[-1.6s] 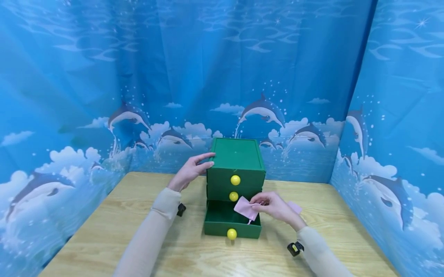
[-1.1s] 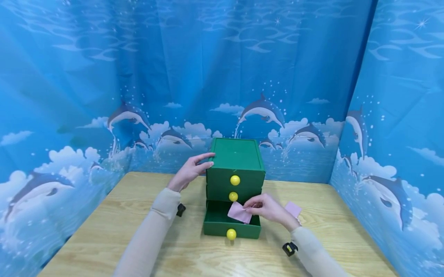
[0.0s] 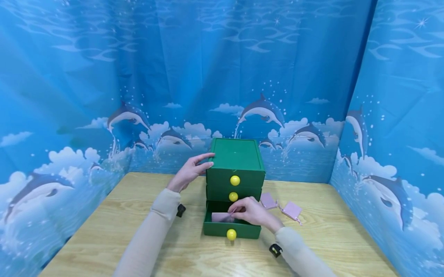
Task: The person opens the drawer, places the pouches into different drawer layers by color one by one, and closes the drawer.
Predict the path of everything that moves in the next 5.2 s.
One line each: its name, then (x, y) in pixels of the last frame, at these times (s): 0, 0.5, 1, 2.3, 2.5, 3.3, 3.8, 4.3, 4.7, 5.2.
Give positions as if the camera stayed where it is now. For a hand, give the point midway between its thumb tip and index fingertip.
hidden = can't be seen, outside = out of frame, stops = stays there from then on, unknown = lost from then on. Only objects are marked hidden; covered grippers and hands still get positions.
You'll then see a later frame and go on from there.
right hand: (229, 216) (225, 215) (227, 212) (245, 210) (250, 208) (268, 207) (280, 208) (289, 208) (289, 209) (289, 213)

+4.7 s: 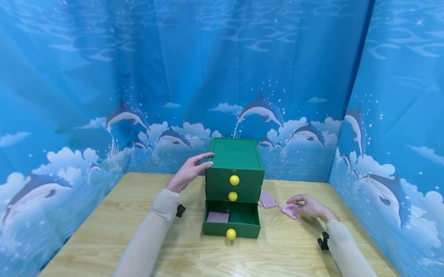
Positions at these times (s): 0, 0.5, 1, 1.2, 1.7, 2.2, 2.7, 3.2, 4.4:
pink drawstring pouch: (290, 210) (290, 210) (290, 212) (290, 212) (287, 208) (278, 206) (272, 207) (264, 209) (249, 209)
right hand: (289, 208) (289, 212) (288, 212) (289, 211) (286, 205) (279, 204) (273, 206) (266, 209) (250, 207)

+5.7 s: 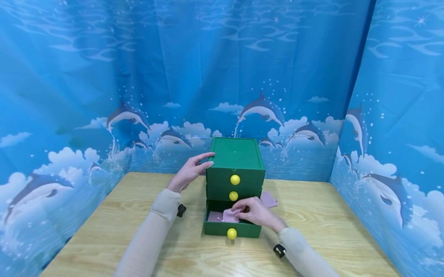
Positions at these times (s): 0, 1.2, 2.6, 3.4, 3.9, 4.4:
right hand: (232, 215) (239, 209) (261, 201) (270, 200) stops

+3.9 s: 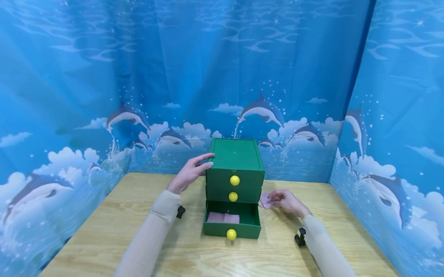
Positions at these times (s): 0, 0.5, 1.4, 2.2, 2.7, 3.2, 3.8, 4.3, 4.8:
pink drawstring pouch: (267, 201) (267, 201) (266, 202) (270, 203) (271, 204) (269, 205) (269, 206) (267, 207) (260, 207)

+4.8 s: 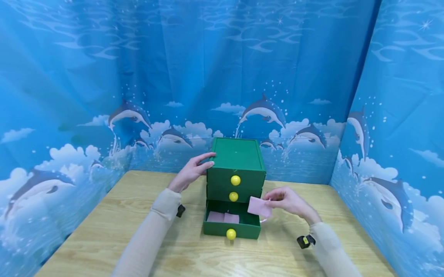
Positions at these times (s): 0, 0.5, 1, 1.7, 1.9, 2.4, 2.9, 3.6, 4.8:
pink drawstring pouch: (260, 207) (249, 209) (244, 210) (241, 217) stops
right hand: (264, 203) (254, 205) (250, 208) (246, 213) (246, 215) (248, 209) (245, 211) (235, 222) (228, 236)

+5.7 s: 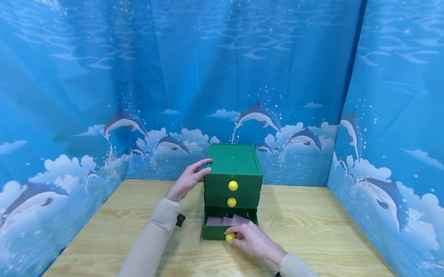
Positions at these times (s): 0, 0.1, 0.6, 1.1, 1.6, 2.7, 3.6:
green drawer with yellow knob: (230, 229) (230, 228) (230, 221) (230, 217) (230, 214) stops
right hand: (226, 239) (226, 238) (225, 232) (225, 226) (226, 221) (227, 218) (251, 209)

